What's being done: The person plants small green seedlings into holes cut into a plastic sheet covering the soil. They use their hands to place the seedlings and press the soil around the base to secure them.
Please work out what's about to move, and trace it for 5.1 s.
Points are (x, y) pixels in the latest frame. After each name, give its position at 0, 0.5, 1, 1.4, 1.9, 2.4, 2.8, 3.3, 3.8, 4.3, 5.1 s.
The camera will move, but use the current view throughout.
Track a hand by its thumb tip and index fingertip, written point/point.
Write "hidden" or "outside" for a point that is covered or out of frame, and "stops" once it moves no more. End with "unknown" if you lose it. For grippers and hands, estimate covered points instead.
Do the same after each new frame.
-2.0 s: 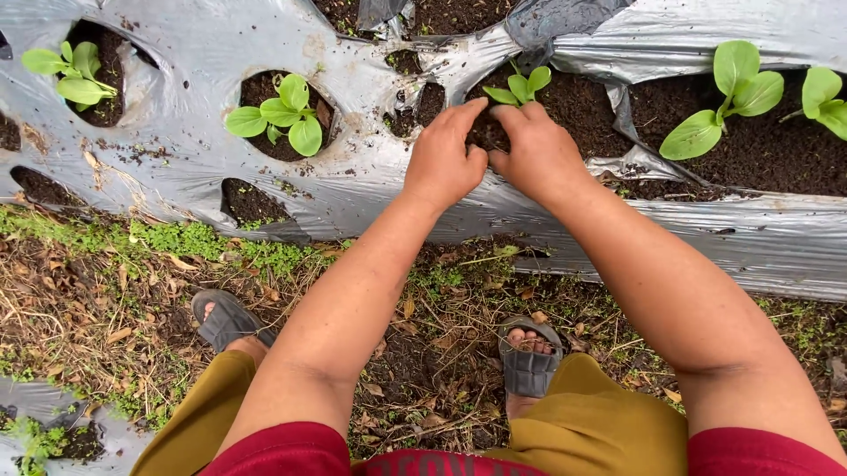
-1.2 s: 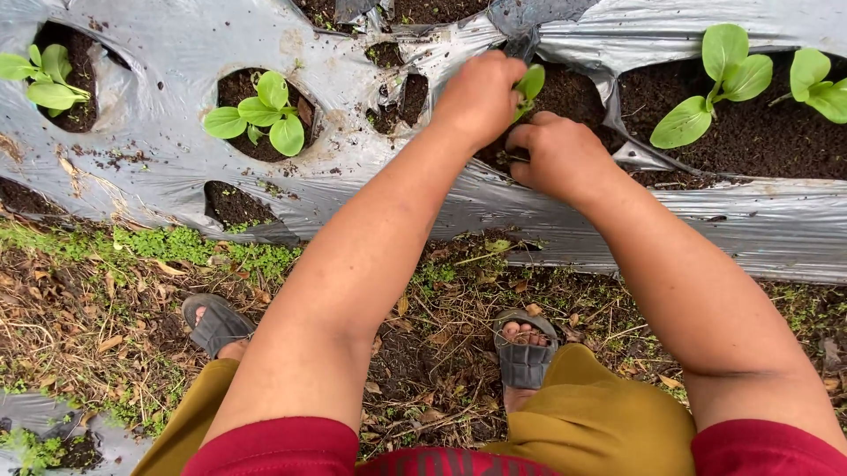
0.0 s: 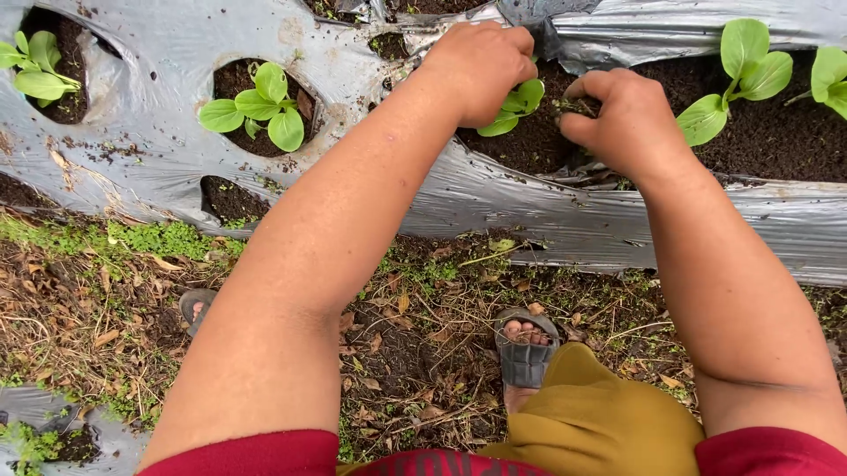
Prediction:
leafy green seedling clump: (259, 107) (259, 107) (259, 107) (259, 107) (265, 90) (261, 85) (248, 111) (236, 133) (224, 140) (264, 49) (238, 67)
left hand: (494, 93)/(523, 88) (502, 160)/(484, 103) (508, 138)/(510, 75) (505, 109)/(510, 113) (280, 117)/(271, 119) (255, 111)/(245, 104) (242, 139)/(252, 127) (250, 182)/(258, 169) (252, 194)/(262, 175) (272, 128)/(291, 95) (210, 90)/(228, 73)
right hand: (567, 122)/(569, 94) (568, 131)/(571, 104) (569, 118)/(564, 93) (545, 158)/(526, 133) (385, 238)/(373, 197) (305, 129)/(314, 105) (318, 97)/(317, 88) (240, 101)/(241, 73) (255, 126)/(251, 116) (226, 96)/(225, 73) (257, 123)/(261, 118)

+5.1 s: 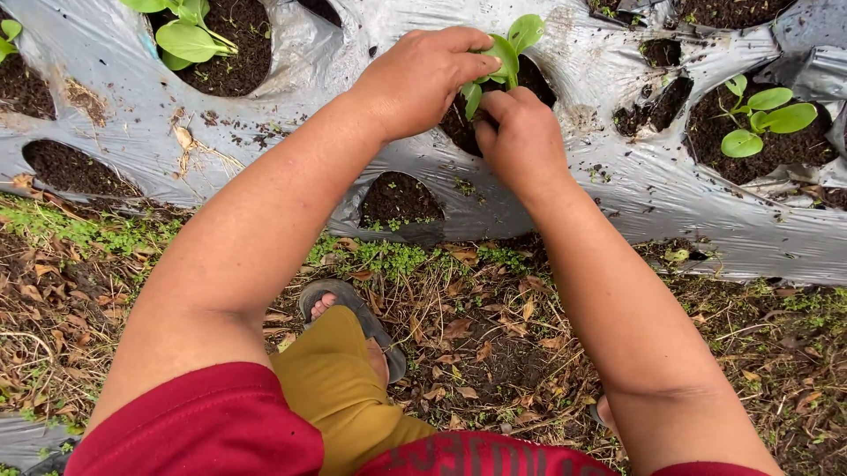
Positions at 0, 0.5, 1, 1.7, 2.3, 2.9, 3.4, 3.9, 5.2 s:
leafy green seedling clump: (503, 59) (495, 77) (502, 88) (502, 92) (519, 86) (523, 85) (522, 90) (516, 95) (510, 63)
left hand: (466, 82)/(498, 66) (449, 104)/(486, 92) (437, 99)/(450, 108) (437, 120)/(452, 120) (468, 122)/(485, 102) (469, 125)/(492, 105) (470, 134)/(503, 109) (470, 129)/(488, 89) (453, 94)/(455, 88)
right hand: (484, 122)/(487, 116) (471, 206)/(461, 172) (490, 139)/(485, 123) (481, 142)/(481, 118) (495, 130)/(494, 113) (485, 137)/(494, 120) (495, 143)/(504, 113) (489, 141)/(500, 113) (507, 102)/(511, 83)

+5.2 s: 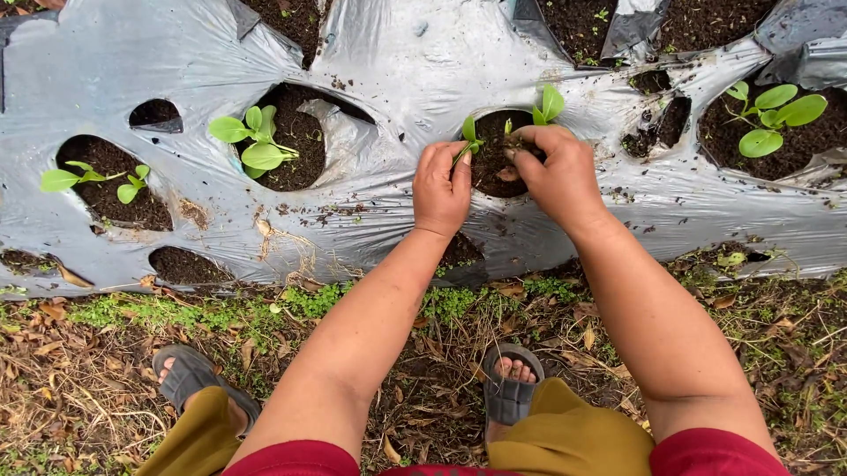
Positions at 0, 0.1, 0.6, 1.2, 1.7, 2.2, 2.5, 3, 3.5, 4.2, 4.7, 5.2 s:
leafy green seedling clump: (508, 122) (508, 122) (514, 124) (506, 123) (508, 126) (507, 127) (517, 127) (538, 124) (505, 164) (520, 128) (530, 114) (529, 138)
left hand: (466, 154)/(467, 149) (465, 154)/(467, 149) (465, 154)/(466, 149) (465, 154)/(467, 149) (465, 153)/(467, 146) (466, 152)/(469, 147) (467, 151)/(469, 146) (530, 164)/(535, 100) (518, 211)/(521, 204) (510, 128)/(525, 124) (546, 119)/(542, 104) (325, 153)/(325, 138)
right hand: (515, 152)/(515, 135) (522, 147)/(524, 130) (499, 173)/(498, 152) (508, 161)/(505, 136) (483, 175)/(491, 155) (547, 161)/(550, 140) (484, 183)/(488, 166) (550, 174)/(546, 160) (518, 140)/(516, 120) (510, 189)/(500, 171) (499, 171)/(501, 155) (463, 237)/(452, 216)

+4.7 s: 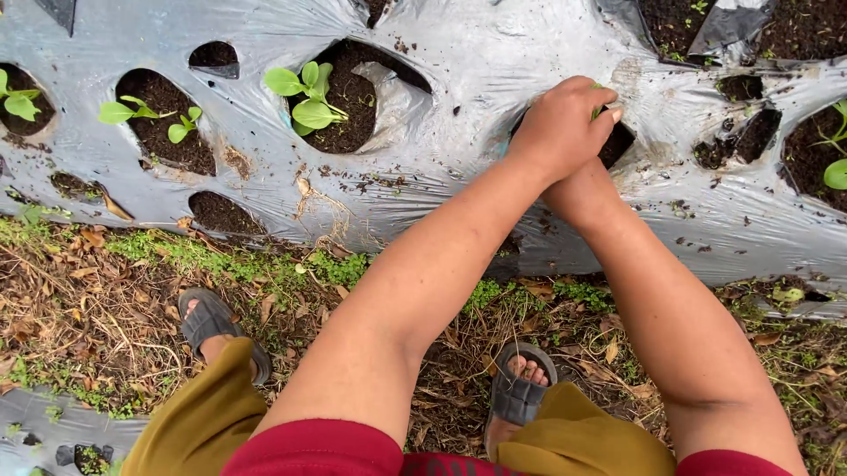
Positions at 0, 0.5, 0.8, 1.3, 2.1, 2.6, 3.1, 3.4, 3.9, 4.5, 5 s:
leafy green seedling clump: (598, 106) (596, 130) stops
leafy green seedling clump: (306, 97) (306, 97) (323, 101) (326, 94) (322, 95) (344, 89) (326, 87) stops
left hand: (616, 113)/(613, 97) (377, 119)/(380, 103) (314, 105)/(325, 107) (312, 78)/(323, 82) (310, 117)/(342, 77) (323, 74)/(341, 81) (301, 147)/(274, 95) (320, 153)/(277, 97) (330, 148)/(282, 88) stops
right hand: (552, 163)/(556, 147) (506, 225)/(498, 203) (385, 196)/(379, 166) (386, 134)/(380, 116) (352, 147)/(373, 101) (329, 145)/(331, 125) (362, 108)/(361, 87) (345, 117)/(348, 101) (350, 113)/(349, 98) (341, 108)/(341, 78) (361, 108)/(370, 100)

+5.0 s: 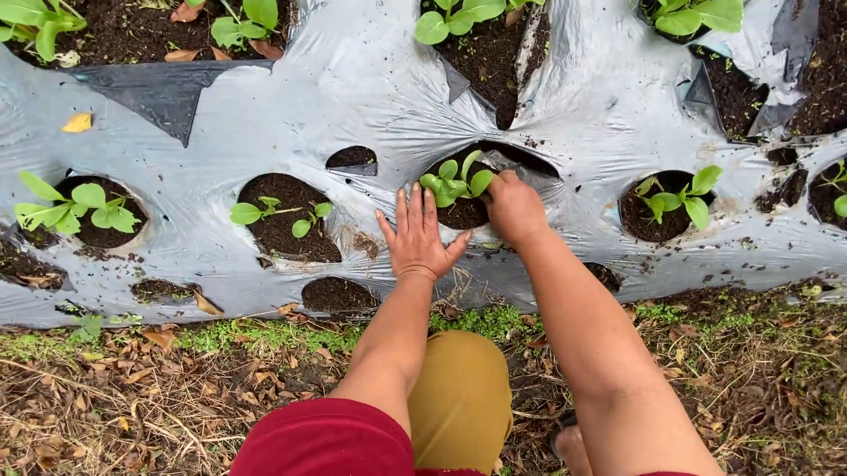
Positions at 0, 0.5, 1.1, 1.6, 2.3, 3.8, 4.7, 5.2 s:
left hand: (468, 235)/(430, 190) (469, 235)/(430, 191) (463, 235)/(428, 193) (465, 238)/(429, 194) (457, 245)/(428, 194) (475, 236)/(458, 206) (446, 204)/(439, 193) (425, 190)/(435, 182)
right hand: (483, 195)/(490, 188) (493, 205)/(494, 188) (460, 224)/(457, 202) (470, 200)/(478, 188) (441, 210)/(440, 196) (483, 217)/(482, 209) stops

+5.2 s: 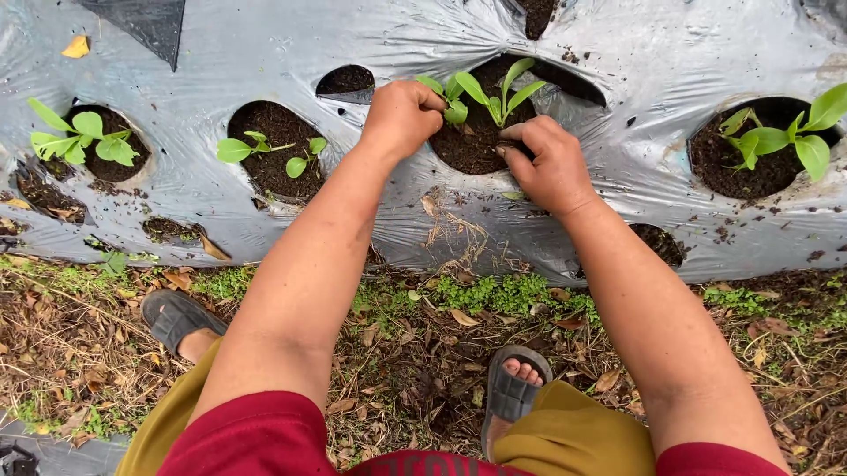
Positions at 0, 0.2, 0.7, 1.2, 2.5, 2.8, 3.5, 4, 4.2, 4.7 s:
left hand: (434, 119)/(447, 109) (460, 138)/(446, 116) (447, 123)/(445, 119) (470, 137)/(438, 120) (476, 200)/(441, 148) (463, 210)/(431, 156) (484, 222)/(455, 151) (483, 223)/(441, 150) stops
right hand: (505, 147)/(503, 136) (506, 147)/(502, 136) (507, 147)/(503, 136) (506, 148)/(504, 137) (467, 148)/(464, 131) (468, 158)/(465, 148) (519, 128)/(519, 120) (468, 140)/(470, 126) (457, 150)/(459, 137) (510, 145)/(502, 132)

